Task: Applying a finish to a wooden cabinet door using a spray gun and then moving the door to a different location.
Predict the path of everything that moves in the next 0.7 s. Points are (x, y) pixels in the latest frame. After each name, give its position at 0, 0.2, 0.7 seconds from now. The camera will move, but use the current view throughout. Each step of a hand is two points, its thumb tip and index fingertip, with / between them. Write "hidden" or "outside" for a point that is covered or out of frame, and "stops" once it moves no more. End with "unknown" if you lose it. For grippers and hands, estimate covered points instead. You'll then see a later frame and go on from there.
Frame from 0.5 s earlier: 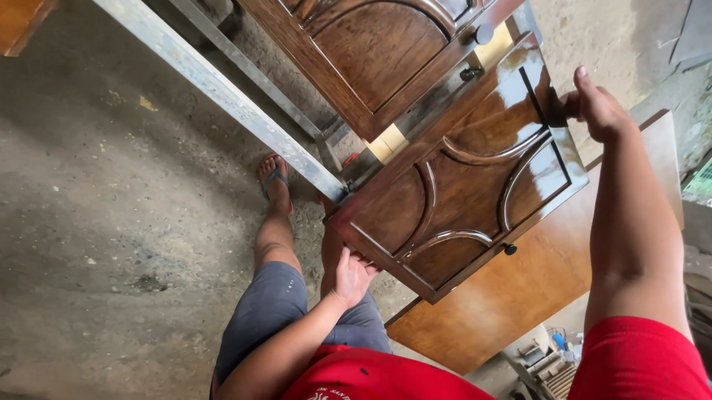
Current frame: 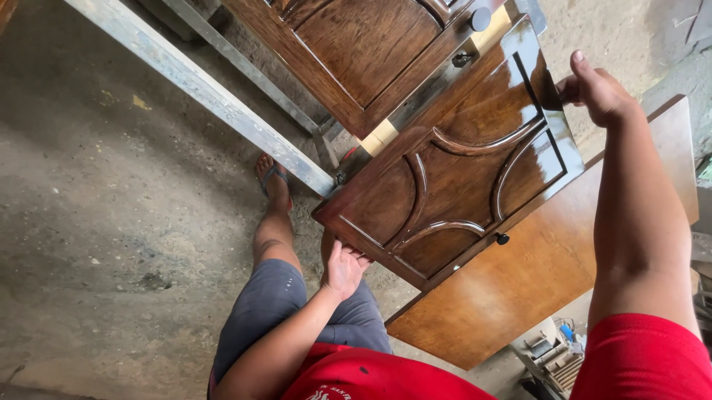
right hand: (578, 50)/(560, 100) (574, 51)/(552, 97) (559, 58)/(545, 93)

